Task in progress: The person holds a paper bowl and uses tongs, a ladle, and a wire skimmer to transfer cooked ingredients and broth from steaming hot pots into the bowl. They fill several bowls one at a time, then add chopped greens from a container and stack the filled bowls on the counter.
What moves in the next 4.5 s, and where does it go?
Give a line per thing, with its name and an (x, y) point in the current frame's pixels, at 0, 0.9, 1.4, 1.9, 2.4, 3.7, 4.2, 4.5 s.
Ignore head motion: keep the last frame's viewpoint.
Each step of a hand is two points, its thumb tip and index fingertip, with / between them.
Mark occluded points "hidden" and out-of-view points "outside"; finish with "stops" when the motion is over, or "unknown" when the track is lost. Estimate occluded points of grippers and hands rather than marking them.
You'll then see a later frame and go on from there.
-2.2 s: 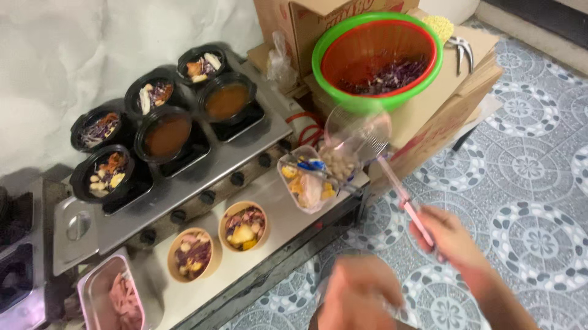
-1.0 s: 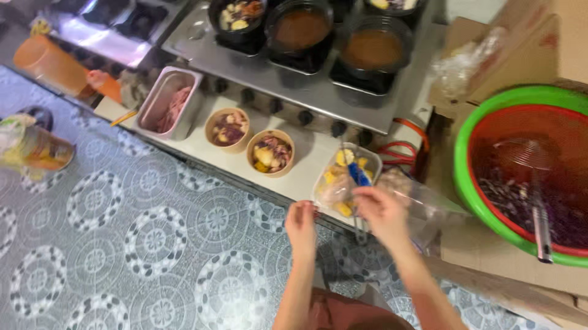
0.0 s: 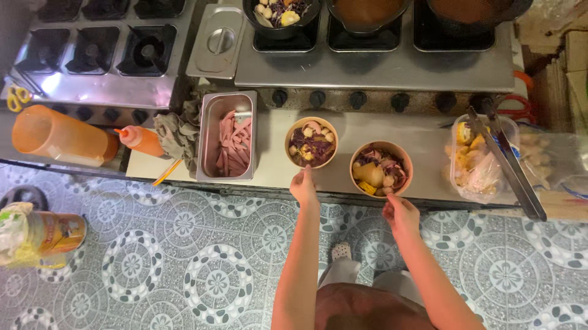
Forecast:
paper bowl with red cabbage and fish balls: (311, 143) (310, 171) (362, 211) outside outside outside outside outside
paper bowl with corn and meat: (381, 170) (386, 186) (446, 257) outside outside outside outside outside
left hand: (306, 160)/(308, 166) (308, 188)/(310, 184) (330, 224)/(334, 214) (514, 318)/(520, 315) outside outside outside outside
right hand: (388, 186)/(389, 191) (396, 202)/(386, 198) (443, 279)/(430, 264) outside outside outside outside outside

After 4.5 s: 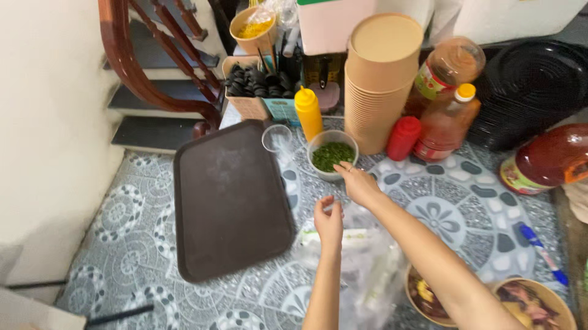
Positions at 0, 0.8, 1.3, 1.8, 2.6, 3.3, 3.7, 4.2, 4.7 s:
clear plastic tub of chopped greens: (333, 154) (412, 201) (446, 272) (419, 274) (374, 260) (391, 259) (439, 276) (470, 285) (442, 262)
left hand: (338, 197)/(332, 193) (389, 222)/(362, 205) (421, 292)/(382, 258) (397, 293)/(359, 265) (366, 282)/(324, 260) (381, 282)/(339, 253) (415, 291)/(378, 249) (444, 295)/(408, 249) (424, 277)/(384, 237)
right hand: (344, 180)/(332, 162) (425, 248)/(422, 236) (431, 256)/(420, 243) (416, 263)/(409, 253) (430, 266)/(422, 251) (431, 261)/(426, 249) (428, 275)/(422, 261) (479, 278)/(476, 267) (523, 297)/(523, 284)

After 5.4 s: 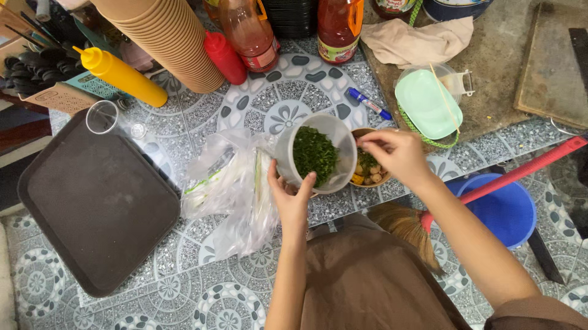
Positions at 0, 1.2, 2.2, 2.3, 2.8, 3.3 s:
clear plastic tub of chopped greens: (316, 154) (304, 156) (302, 96) (296, 84) (288, 73) (288, 73)
left hand: (312, 176)/(275, 160) (304, 178)/(264, 166) (285, 137)/(282, 137) (286, 139)/(286, 139) (262, 122)/(272, 126) (164, 29)/(168, 37)
right hand: (366, 149)/(364, 141) (368, 154)/(366, 144) (307, 115)/(306, 111) (299, 106)/(298, 103) (268, 106)/(263, 100) (218, 49)/(207, 41)

